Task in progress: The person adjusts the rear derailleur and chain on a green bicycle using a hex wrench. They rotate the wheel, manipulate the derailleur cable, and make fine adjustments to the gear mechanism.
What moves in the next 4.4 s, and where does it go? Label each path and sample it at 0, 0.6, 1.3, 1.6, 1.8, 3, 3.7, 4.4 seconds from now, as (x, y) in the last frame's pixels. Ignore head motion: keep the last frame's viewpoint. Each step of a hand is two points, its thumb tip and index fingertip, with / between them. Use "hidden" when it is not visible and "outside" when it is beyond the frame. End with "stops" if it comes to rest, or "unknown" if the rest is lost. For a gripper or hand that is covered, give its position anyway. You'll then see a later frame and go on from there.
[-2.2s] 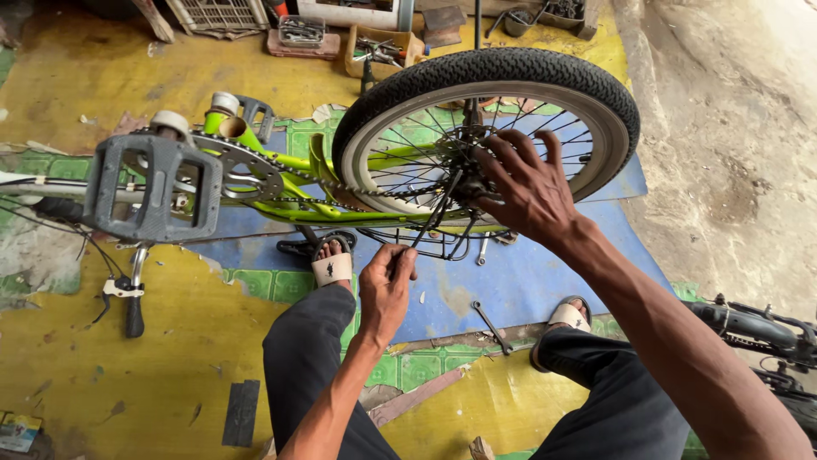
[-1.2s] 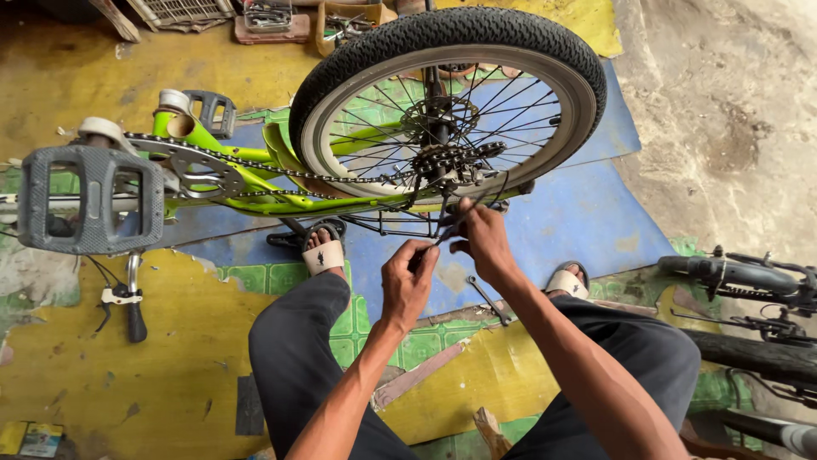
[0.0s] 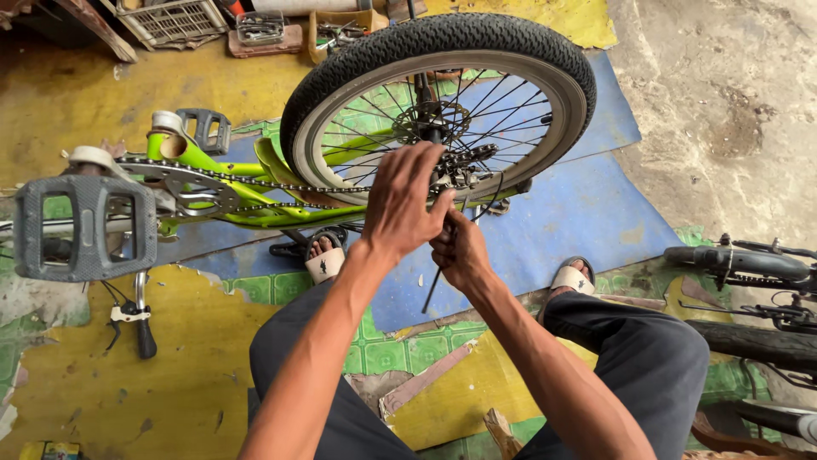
black hex wrench: (435, 279) (422, 263) (479, 321) (473, 318) (462, 328) (458, 307) stops
metal combination spanner: (494, 300) (494, 300) (494, 300) (494, 300) (494, 300) (483, 294) (513, 240) (462, 227)
left hand: (447, 189)/(434, 146) (440, 189)/(440, 146) (412, 231)/(405, 213) (386, 223)/(374, 184) (397, 222)/(384, 173) (392, 235)/(380, 209) (439, 217)/(402, 158) (443, 218)/(402, 158)
right hand: (451, 201)/(451, 222) (448, 191)/(446, 201) (467, 263)/(460, 282) (462, 273)/(460, 295) (455, 281)/(455, 296) (485, 287)/(489, 278) (512, 235)/(513, 233) (457, 218)/(461, 224)

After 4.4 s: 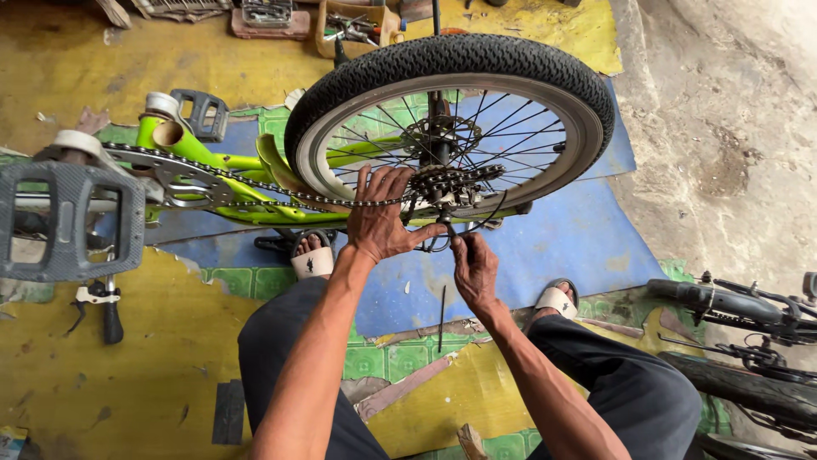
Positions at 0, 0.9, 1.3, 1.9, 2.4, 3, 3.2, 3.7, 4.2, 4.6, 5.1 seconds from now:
metal combination spanner: (458, 243) (464, 238) (479, 235) (506, 220) (489, 234) (447, 241) (457, 241) (491, 227) (503, 231) (469, 242) (461, 241)
right hand: (456, 235)/(459, 242) (461, 232)/(460, 237) (475, 231)/(481, 238) (484, 232)/(485, 213) (478, 236)/(487, 242) (449, 229)/(442, 241) (455, 230)/(449, 242) (480, 227)/(493, 237) (486, 236)/(493, 232) (466, 237)/(468, 243) (458, 233)/(454, 242)

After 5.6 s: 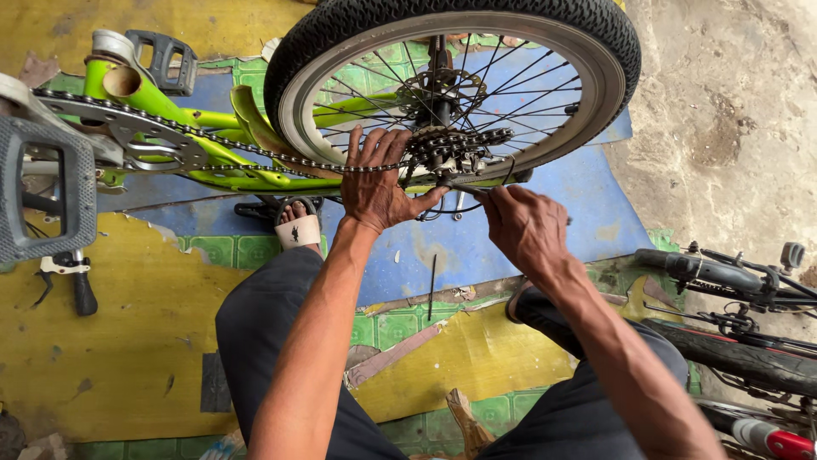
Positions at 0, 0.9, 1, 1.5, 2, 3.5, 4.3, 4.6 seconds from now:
metal combination spanner: (498, 201) (472, 210) (467, 209) (490, 200) (490, 200) (478, 259) hidden hidden
right hand: (482, 197)/(496, 207) (468, 204)/(473, 212) (463, 202)/(466, 212) (481, 198)/(489, 211) (479, 198)/(493, 205) (467, 245)/(479, 240) (426, 211)/(430, 193) (428, 212)/(429, 199)

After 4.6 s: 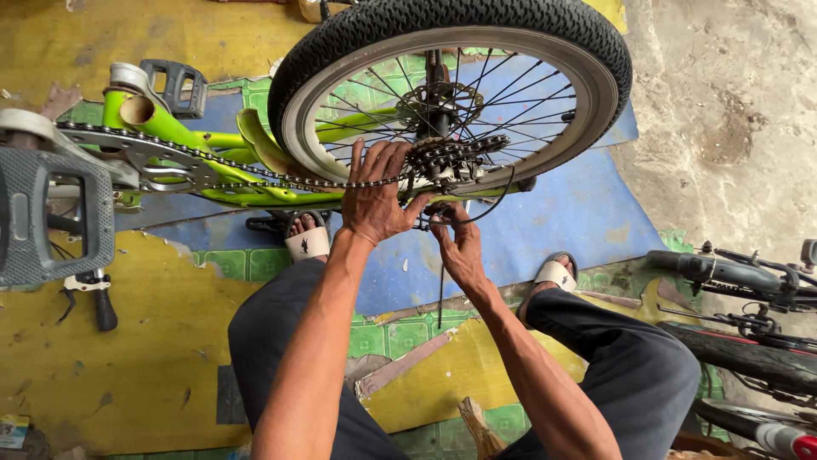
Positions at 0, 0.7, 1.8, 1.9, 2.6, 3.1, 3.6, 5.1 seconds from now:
rear derailleur: (457, 164) (457, 164) (457, 164) (457, 164) (467, 163) (457, 163) (457, 163) (436, 165)
bicycle chain: (268, 174) (268, 174) (268, 174) (268, 174) (268, 174) (268, 174) (268, 174) (276, 156)
left hand: (434, 196)/(405, 142) (436, 196)/(404, 142) (396, 217)/(382, 189) (395, 217)/(381, 189) (477, 164)/(459, 117) (434, 165)/(434, 139) (413, 241)/(386, 206) (461, 237)/(435, 201)
right hand: (431, 221)/(433, 208) (443, 216)/(454, 203) (488, 219)/(493, 221) (498, 208)/(512, 199) (444, 229)/(449, 218) (445, 227)/(451, 209) (442, 224)/(454, 188) (468, 161)/(470, 162)

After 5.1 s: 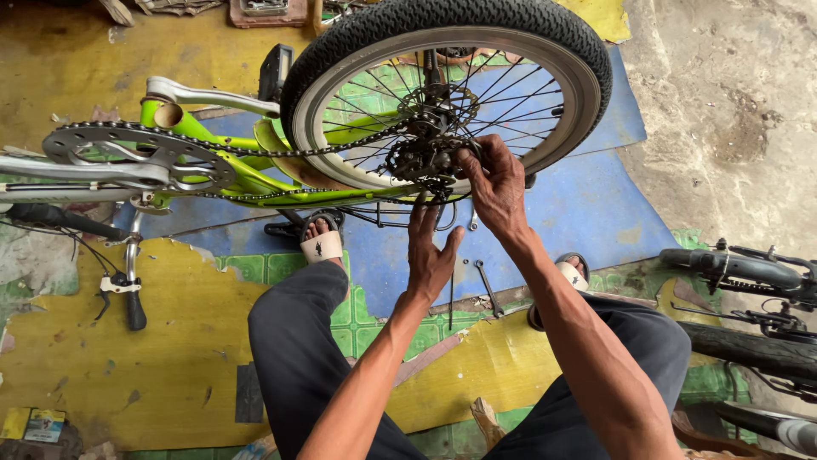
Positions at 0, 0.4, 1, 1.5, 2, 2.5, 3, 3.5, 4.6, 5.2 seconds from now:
rear derailleur: (434, 158) (434, 160) (430, 163) (429, 167) (431, 169) (430, 169) (430, 169) (428, 167) (426, 157) (389, 141)
bicycle chain: (287, 153) (279, 149) (278, 153) (273, 157) (271, 158) (271, 160) (269, 159) (272, 158) (273, 163) (257, 162)
left hand: (462, 229)/(437, 195) (465, 227)/(436, 194) (472, 233)/(440, 194) (476, 238)/(437, 198) (469, 236)/(441, 198) (464, 229)/(450, 198) (460, 228)/(446, 198) (462, 231)/(446, 196) (419, 195)/(401, 136) (406, 157)/(394, 140)
right hand: (462, 153)/(466, 155) (473, 164)/(478, 164) (472, 168)/(470, 166) (473, 171)/(473, 167) (472, 168)/(471, 168) (471, 166)/(471, 165) (470, 173)/(470, 170) (469, 174)/(469, 171) (441, 158)/(447, 152) (457, 203)/(469, 190)

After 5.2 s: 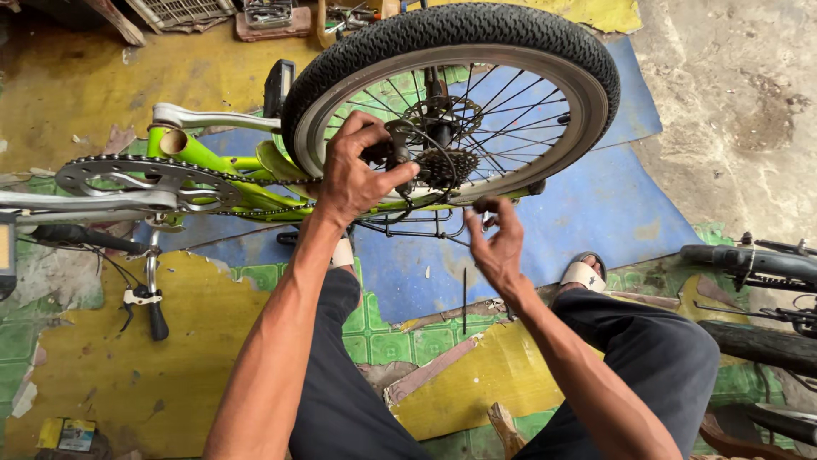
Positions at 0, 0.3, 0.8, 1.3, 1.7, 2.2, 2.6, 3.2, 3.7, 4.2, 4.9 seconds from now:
rear derailleur: (392, 153) (411, 159) (452, 159) (454, 156) (438, 159) (447, 146) (445, 122) (478, 138) (501, 124) (502, 136) (522, 137)
bicycle chain: (262, 180) (264, 181) (283, 167) (283, 178) (283, 185) (284, 177) (281, 176) (288, 160) (294, 154) (293, 154) (303, 147)
left hand: (409, 169)/(397, 152) (431, 178)/(420, 156) (472, 183)/(458, 164) (473, 179)/(457, 161) (457, 184)/(447, 158) (467, 165)/(450, 140) (462, 142)/(446, 120) (474, 155)/(469, 138) (500, 150)/(498, 119) (498, 162)/(505, 127) (502, 155)/(544, 88)
right hand: (464, 210)/(475, 197) (441, 222)/(452, 206) (441, 194)/(449, 213) (453, 195)/(443, 205) (456, 208)/(451, 210) (484, 186)/(478, 186) (476, 171)/(479, 163) (478, 171)/(483, 166) (489, 164)/(494, 163) (489, 168)/(492, 161) (510, 141)/(515, 116)

